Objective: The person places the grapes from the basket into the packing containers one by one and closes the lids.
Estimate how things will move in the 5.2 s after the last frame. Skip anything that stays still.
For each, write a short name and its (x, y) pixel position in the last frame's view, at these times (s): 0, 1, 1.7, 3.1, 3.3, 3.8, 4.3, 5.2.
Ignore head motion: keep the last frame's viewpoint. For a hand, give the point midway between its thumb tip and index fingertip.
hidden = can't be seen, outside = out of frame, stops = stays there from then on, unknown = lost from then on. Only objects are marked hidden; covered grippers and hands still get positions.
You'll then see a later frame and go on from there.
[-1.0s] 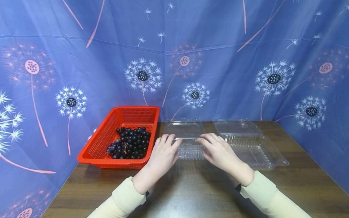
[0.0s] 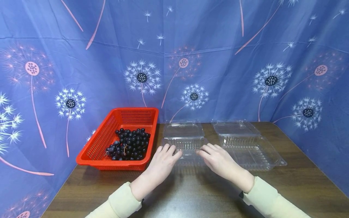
clear plastic clamshell container: (184, 145) (185, 147) (186, 150) (186, 154) stops
left hand: (179, 156) (181, 166) (180, 171) (180, 181) (180, 182) (181, 185) stops
right hand: (204, 156) (204, 166) (205, 171) (209, 173) (211, 168) (216, 159) stops

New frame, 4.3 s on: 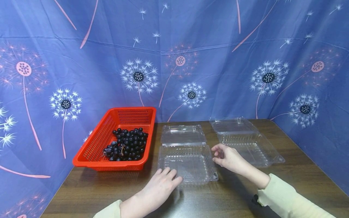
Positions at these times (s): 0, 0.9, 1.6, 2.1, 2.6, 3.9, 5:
left hand: (179, 185) (180, 185) (180, 184) (178, 184) (176, 173) (147, 137) (138, 136)

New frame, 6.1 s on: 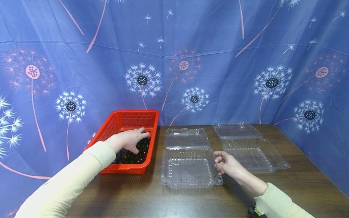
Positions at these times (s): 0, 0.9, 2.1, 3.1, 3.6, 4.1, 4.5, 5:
large bunch of black grapes: (135, 148) (135, 148) (135, 148) (134, 148) (134, 147) (133, 145) (132, 143) (132, 140)
left hand: (146, 146) (145, 146) (146, 142) (146, 139) (143, 137) (140, 133) (139, 130) (138, 128)

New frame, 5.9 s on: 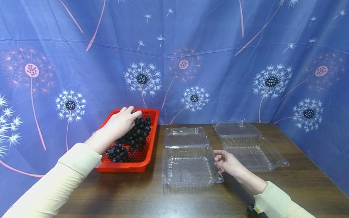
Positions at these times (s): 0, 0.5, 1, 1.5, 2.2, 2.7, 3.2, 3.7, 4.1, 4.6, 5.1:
large bunch of black grapes: (134, 132) (134, 127) (136, 122) (144, 118) (155, 118) (164, 121) (175, 126) (182, 130) (186, 134) (190, 139) (195, 144)
left hand: (137, 120) (138, 112) (141, 105) (148, 101) (160, 100) (168, 102) (179, 106) (186, 110) (192, 115) (197, 120) (202, 126)

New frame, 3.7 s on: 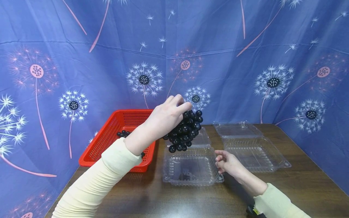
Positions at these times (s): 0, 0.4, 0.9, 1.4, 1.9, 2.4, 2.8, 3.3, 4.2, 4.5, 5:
large bunch of black grapes: (183, 130) (187, 134) (191, 139) (196, 144) (200, 148) (204, 152) (206, 156) (201, 157) (195, 157) stops
left hand: (188, 110) (193, 115) (199, 120) (204, 126) (208, 132) (212, 136) (213, 141) (209, 144) (198, 145) (194, 146) (190, 148)

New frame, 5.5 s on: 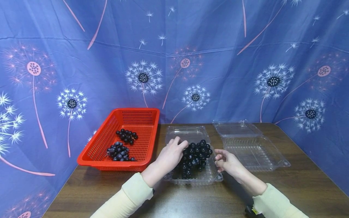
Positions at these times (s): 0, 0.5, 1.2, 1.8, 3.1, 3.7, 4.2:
left hand: (187, 150) (186, 149) (201, 150) (209, 157) (201, 162) (200, 162) (203, 163)

